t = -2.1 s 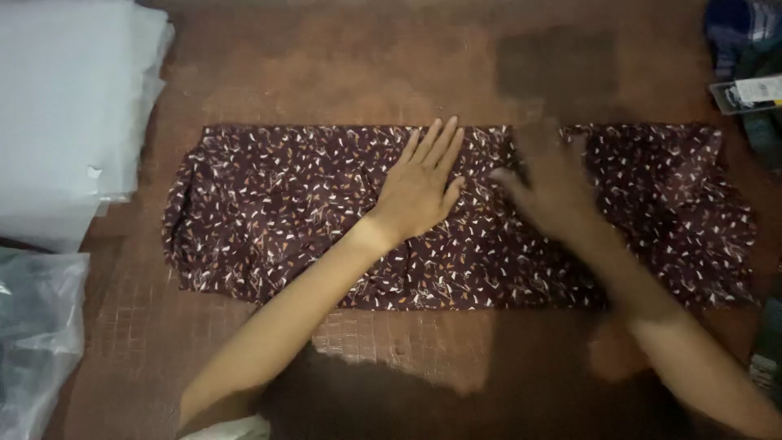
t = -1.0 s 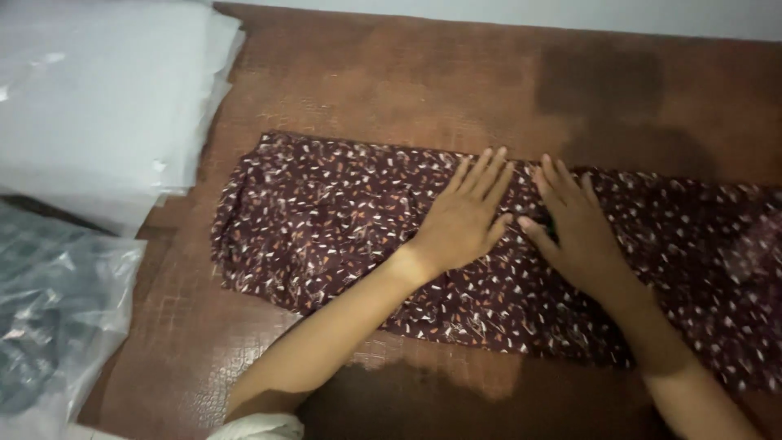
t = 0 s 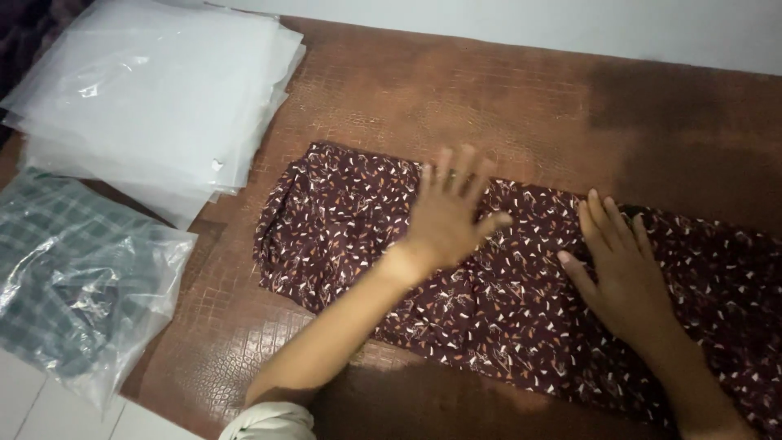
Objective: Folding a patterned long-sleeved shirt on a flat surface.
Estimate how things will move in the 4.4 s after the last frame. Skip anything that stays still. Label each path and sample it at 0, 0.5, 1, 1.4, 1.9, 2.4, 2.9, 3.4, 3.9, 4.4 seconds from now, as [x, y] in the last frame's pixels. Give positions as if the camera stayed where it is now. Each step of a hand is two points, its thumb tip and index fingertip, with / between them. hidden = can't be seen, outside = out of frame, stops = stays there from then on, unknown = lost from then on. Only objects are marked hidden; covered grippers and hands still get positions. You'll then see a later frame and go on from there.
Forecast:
maroon patterned long-sleeved shirt: [544, 290] [544, 290] [544, 290] [544, 290] [544, 290] [544, 290] [562, 287] [543, 291] [549, 300] [548, 295]
left hand: [511, 212]/[492, 157] [396, 163]/[361, 122] [395, 166]/[342, 119] [392, 162]/[339, 115] [508, 251]/[498, 182] [501, 246]/[492, 180] [456, 227]/[433, 188] [434, 233]/[430, 213] [432, 238]/[426, 224] [371, 241]/[369, 195]
right hand: [564, 258]/[580, 206] [563, 260]/[583, 205] [578, 255]/[605, 200] unknown

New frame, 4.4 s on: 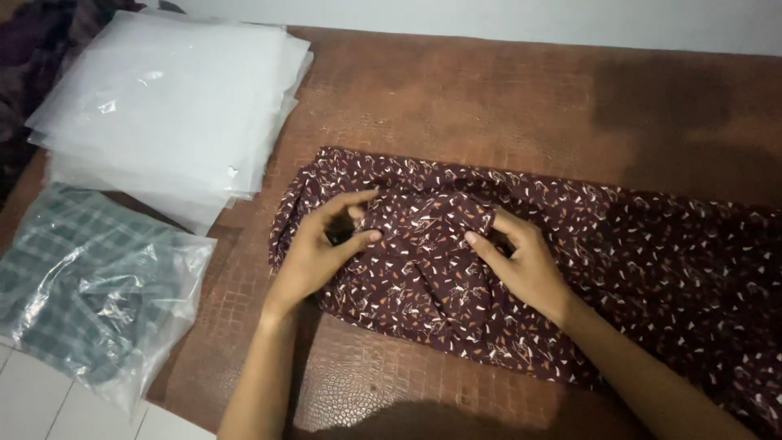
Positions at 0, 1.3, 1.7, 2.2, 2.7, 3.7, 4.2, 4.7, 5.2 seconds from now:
maroon patterned long-sleeved shirt: [556, 281] [556, 279] [556, 281] [541, 284] [536, 281] [533, 284] stops
left hand: [379, 236]/[375, 192] [367, 213]/[356, 182] [362, 219]/[354, 186] [368, 238]/[356, 199] [360, 229]/[347, 192] [360, 220]/[344, 176] [365, 240]/[335, 189] [348, 225]/[335, 178] [353, 213]/[348, 188]
right hand: [471, 239]/[461, 217] [475, 233]/[472, 201] [485, 228]/[480, 193] [465, 238]/[473, 214] [466, 240]/[458, 232] [472, 245]/[462, 239] [474, 244]/[464, 241] [474, 246]/[460, 243] [468, 243]/[456, 237]

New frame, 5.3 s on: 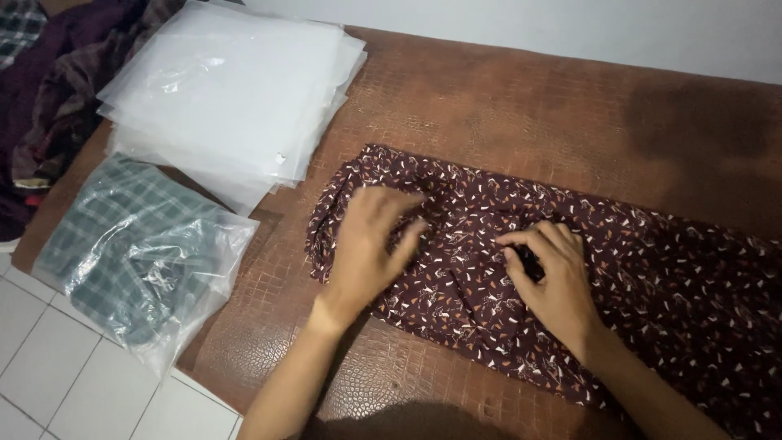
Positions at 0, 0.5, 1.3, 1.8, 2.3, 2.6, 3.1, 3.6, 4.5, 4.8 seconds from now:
left hand: [424, 225]/[424, 205] [421, 224]/[419, 195] [471, 289]/[471, 234] [447, 256]/[450, 217] [446, 259]/[451, 227] [448, 279]/[446, 259] [422, 265]/[421, 250] [393, 246]/[391, 241] [460, 269]/[461, 249] [449, 260]/[446, 251]
right hand: [513, 254]/[501, 244] [513, 254]/[501, 232] [499, 267]/[485, 233] [483, 281]/[464, 245] [491, 278]/[471, 241] [490, 279]/[478, 251] [496, 273]/[496, 262] stops

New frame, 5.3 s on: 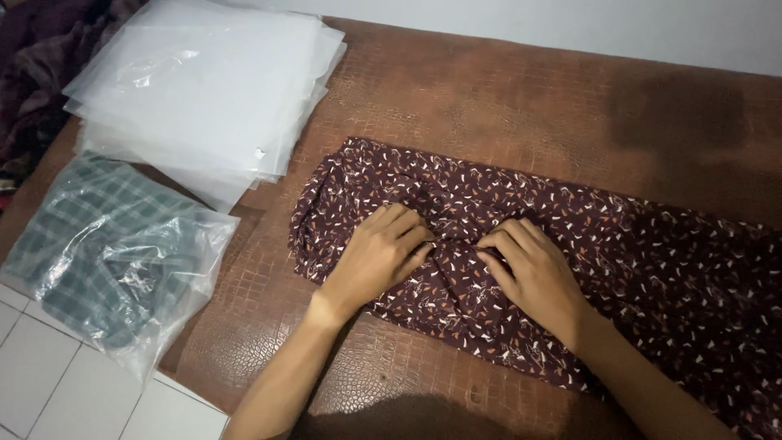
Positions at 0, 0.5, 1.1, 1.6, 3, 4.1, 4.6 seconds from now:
maroon patterned long-sleeved shirt: [563, 287] [563, 289] [563, 287] [562, 286] [576, 281] [582, 277] [590, 283]
left hand: [430, 248]/[420, 247] [424, 248]/[423, 244] [420, 253]/[419, 240] [411, 248]/[411, 241] [435, 253]/[431, 220] [476, 262]/[466, 199] [444, 229]/[453, 206]
right hand: [482, 257]/[481, 250] [481, 259]/[480, 252] [483, 258]/[481, 251] [483, 259]/[481, 252] [481, 255]/[478, 241] [679, 305]/[685, 244] [489, 241]/[473, 215]

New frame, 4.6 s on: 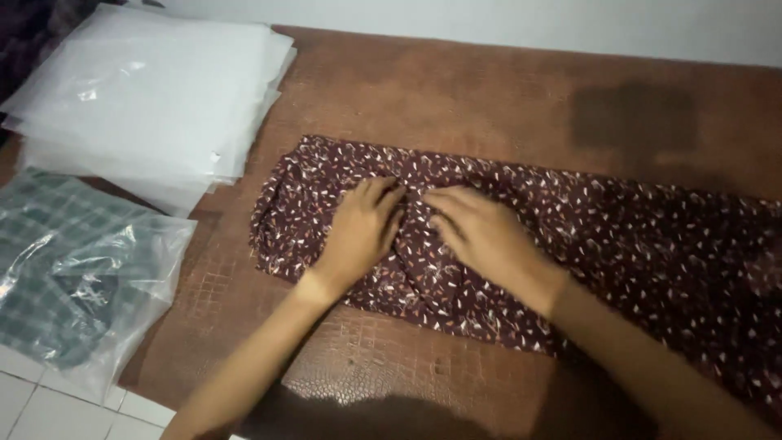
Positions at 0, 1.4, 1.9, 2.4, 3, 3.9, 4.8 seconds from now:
maroon patterned long-sleeved shirt: [538, 260] [493, 259] [494, 262] [490, 260] [487, 257] [511, 260] [502, 262]
left hand: [399, 219]/[406, 197] [337, 252]/[329, 242] [340, 252]/[338, 247] [302, 225]/[301, 214] [381, 252]/[378, 218] [333, 224]/[340, 221] [319, 233]/[317, 231]
right hand: [440, 226]/[424, 203] [450, 276]/[443, 271] [453, 274]/[446, 271] [457, 268]/[444, 266] [420, 258]/[400, 236] [438, 237]/[430, 230] [445, 236]/[431, 227]

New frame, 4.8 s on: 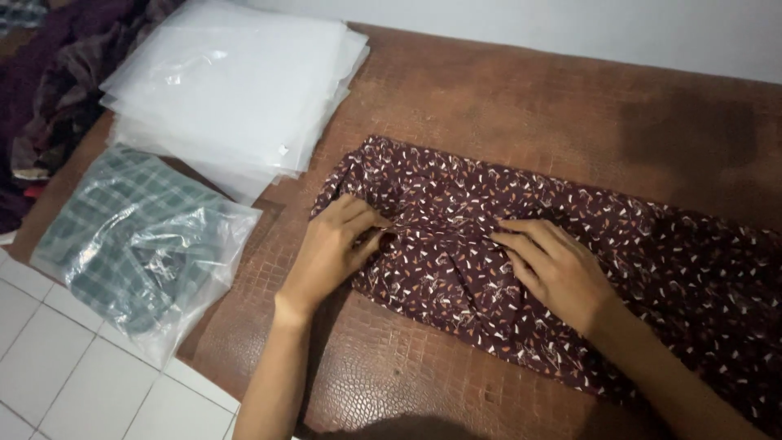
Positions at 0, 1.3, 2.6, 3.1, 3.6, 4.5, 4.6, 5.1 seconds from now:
maroon patterned long-sleeved shirt: [579, 291] [613, 272] stops
left hand: [383, 237]/[382, 235] [475, 234]/[481, 185] [620, 251]/[646, 202] [667, 255]/[696, 208] [695, 277]/[758, 248] [707, 330]/[737, 260] [671, 316]/[694, 245] [642, 310]/[662, 244]
right hand: [512, 254]/[497, 242] [666, 315]/[673, 259] outside [769, 254]/outside outside [752, 331]/outside [692, 317]/[720, 267] outside

